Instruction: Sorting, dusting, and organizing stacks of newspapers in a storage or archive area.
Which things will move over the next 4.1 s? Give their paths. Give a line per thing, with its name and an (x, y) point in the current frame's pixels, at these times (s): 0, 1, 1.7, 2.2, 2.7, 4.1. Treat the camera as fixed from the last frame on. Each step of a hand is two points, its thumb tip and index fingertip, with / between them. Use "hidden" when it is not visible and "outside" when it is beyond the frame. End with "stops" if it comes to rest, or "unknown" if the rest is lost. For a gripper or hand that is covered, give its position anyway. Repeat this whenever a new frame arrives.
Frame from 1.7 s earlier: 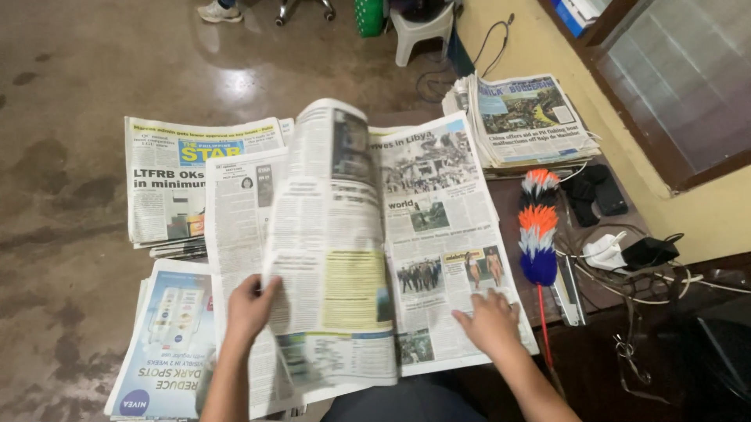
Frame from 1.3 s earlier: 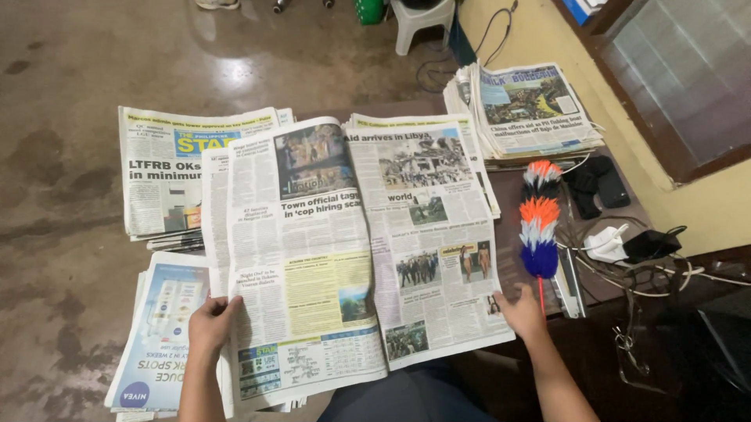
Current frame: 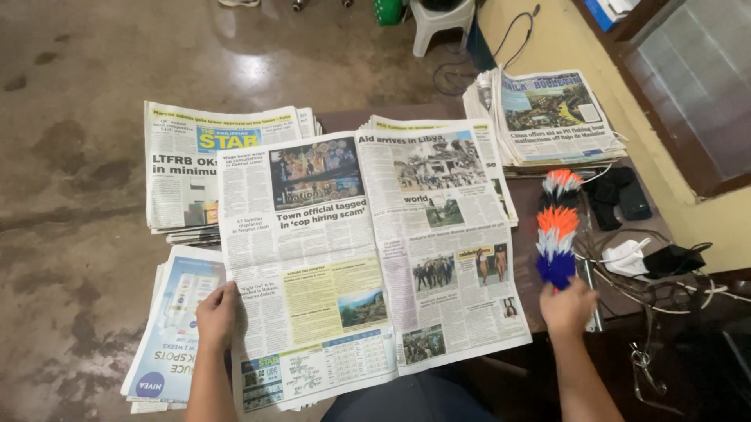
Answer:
Philippine Star newspaper with rice seizure headline: (377, 253) (371, 252) (369, 250) stops
multicolored duster with red handle: (557, 241) (339, 201) (417, 269) (455, 279) (553, 245) (545, 246)
right hand: (550, 286)/(572, 282) (408, 286)/(389, 261) (482, 360)/(472, 333) (507, 377)/(504, 350) (557, 349)/(563, 323) (518, 318)/(531, 316)

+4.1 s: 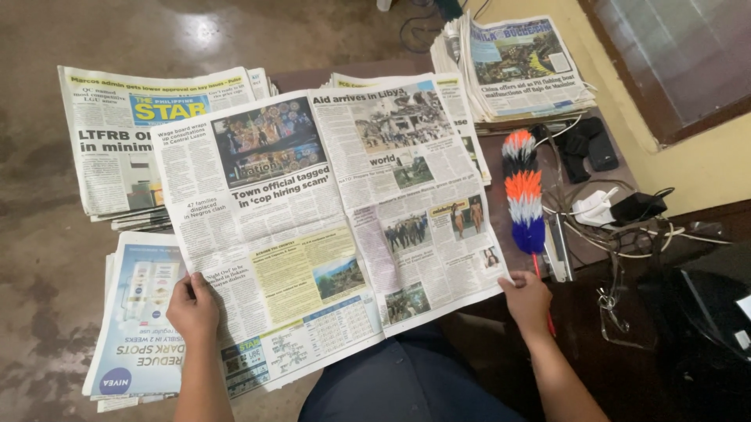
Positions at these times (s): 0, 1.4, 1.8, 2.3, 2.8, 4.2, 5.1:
Philippine Star newspaper with rice seizure headline: (346, 219) (271, 241) (269, 244) (300, 242) (310, 222) (358, 256) (336, 221)
left hand: (196, 276)/(198, 280) (152, 266)/(195, 259) (203, 253)/(176, 257) (238, 254)/(228, 251) (244, 256)/(231, 242) (290, 243)/(276, 231) (281, 281)/(259, 259)
right hand: (500, 281)/(512, 278) (355, 259)/(366, 236) (344, 259)/(347, 246) (375, 216)/(372, 223) (401, 219)/(407, 210) (417, 267)/(422, 253) (413, 232)/(402, 227)

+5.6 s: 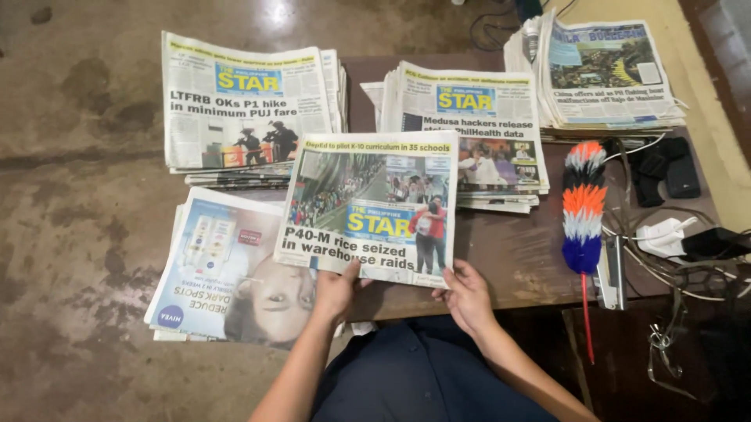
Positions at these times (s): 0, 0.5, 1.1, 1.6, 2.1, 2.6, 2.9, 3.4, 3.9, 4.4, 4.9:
Philippine Star newspaper with rice seizure headline: (370, 207) (235, 49) (306, 64) stops
multicolored duster with red handle: (583, 220) (583, 220) (577, 230) (576, 220) (439, 172) (509, 152) stops
Philippine Star newspaper with Medusa hackers headline: (469, 129) (469, 129) (469, 129) (509, 114) (526, 119) (524, 115) (513, 122) (519, 127) (512, 132) (522, 126) (510, 133)
left hand: (354, 260)/(350, 253) (237, 140)/(237, 132) (246, 163)/(214, 173) (411, 174)/(413, 160) (431, 205)/(432, 200) (428, 205)/(420, 206) (410, 182)/(389, 174) (413, 194)/(407, 178) (411, 172)/(400, 155) (419, 157)/(400, 146) (417, 167)/(400, 157)
right hand: (446, 269)/(446, 262) (493, 310)/(485, 302) (572, 327)/(578, 321) (572, 307)/(577, 296) (502, 241)/(490, 220) (544, 238)/(538, 222) stops

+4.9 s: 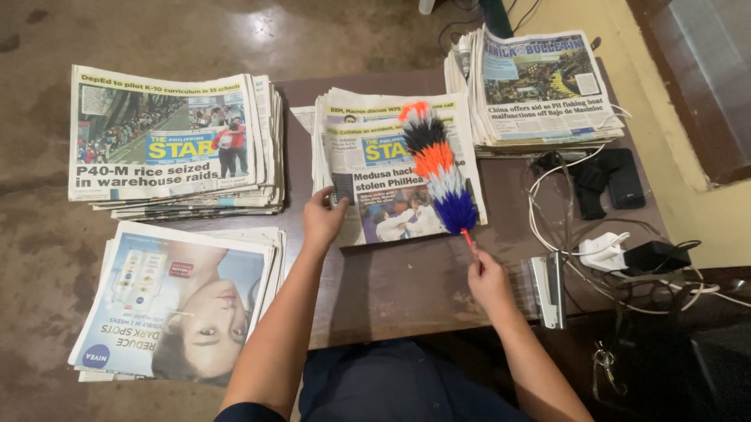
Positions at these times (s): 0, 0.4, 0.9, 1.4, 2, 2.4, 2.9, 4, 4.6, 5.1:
multicolored duster with red handle: (442, 181) (441, 181) (444, 182) (438, 185) (588, 144) (491, 188) (450, 218) (529, 232) stops
Philippine Star newspaper with Medusa hackers headline: (401, 179) (401, 180) (404, 182) (407, 178) (448, 136) (394, 210) (392, 213) (396, 211) (396, 217) (396, 220)
left hand: (347, 202)/(331, 191) (344, 210)/(335, 198) (335, 199)/(332, 202) (353, 230)/(343, 231) (325, 181)/(324, 179) (330, 188)/(305, 176) (353, 206)/(333, 193) (401, 324)/(405, 318) (400, 344)/(387, 338) (395, 331)/(382, 330)
right hand: (476, 267)/(472, 253) (474, 268)/(471, 254) (475, 269)/(473, 256) (468, 272)/(465, 259) (554, 269)/(565, 250) (503, 297)/(508, 279) (480, 315)/(480, 294) (488, 314)/(500, 298) (466, 308)/(469, 305) (451, 318)/(462, 310)

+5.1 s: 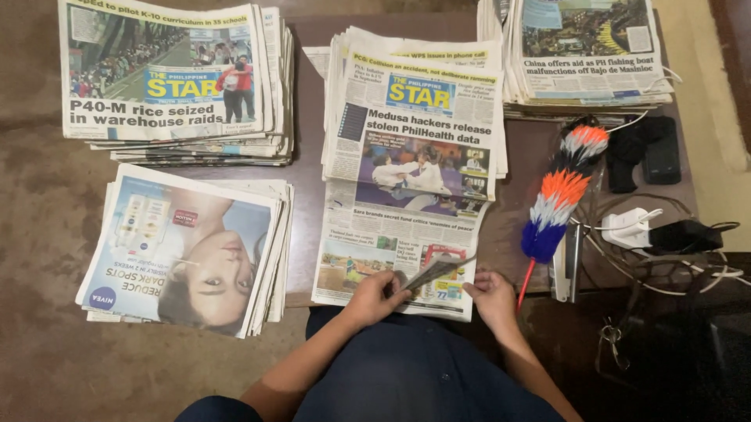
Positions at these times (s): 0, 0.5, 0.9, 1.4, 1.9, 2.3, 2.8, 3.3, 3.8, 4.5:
Philippine Star newspaper with Medusa hackers headline: (413, 183) (411, 183) (411, 182) (415, 182) (366, 188) (311, 185) (292, 181) (363, 192) (366, 189) (208, 184)
left hand: (408, 297)/(395, 295) (407, 296)/(394, 294) (410, 300)/(400, 292) (385, 278)/(389, 266) (290, 262)/(289, 253) (226, 256)/(219, 250) (193, 266)/(191, 268) (353, 329)/(354, 301) (282, 178)/(267, 180) (139, 239)/(129, 228)
right hand: (464, 286)/(476, 278) (466, 286)/(478, 279) (467, 284)/(472, 282) (467, 253)/(465, 250) (470, 229)/(466, 217) (430, 252)/(445, 231) (422, 267)/(430, 262) (434, 284)/(435, 274) (452, 233)/(443, 235) (484, 271)/(491, 266)

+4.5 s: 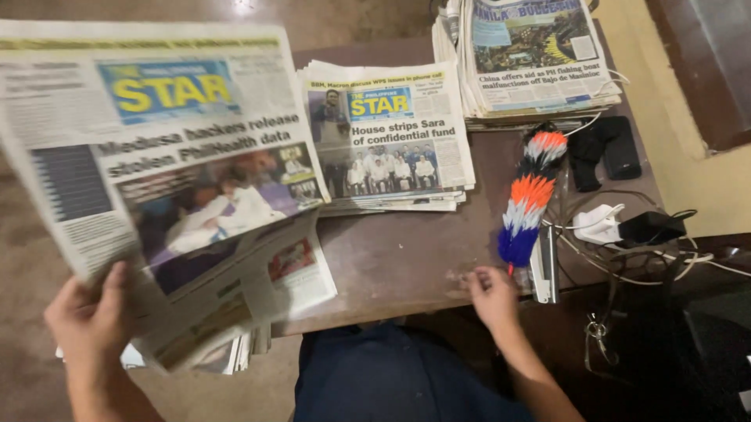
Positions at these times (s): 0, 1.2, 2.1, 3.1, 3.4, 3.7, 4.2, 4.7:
multicolored duster with red handle: (527, 211) (468, 179) (459, 160) (420, 168) stops
Philippine Star newspaper with Medusa hackers headline: (188, 211) (392, 174) (369, 167) stops
newspaper section with Nivea advertisement: (163, 284) (163, 284) (163, 284) (167, 286) (125, 328) outside outside outside
left hand: (117, 271)/(107, 261) (326, 169)/(312, 167) (201, 303)/(190, 297) (195, 334)/(166, 354) (132, 390)/(109, 396) outside outside outside
right hand: (471, 278)/(478, 273) (489, 280)/(488, 264) (482, 260)/(483, 236) (465, 259)/(461, 240) stops

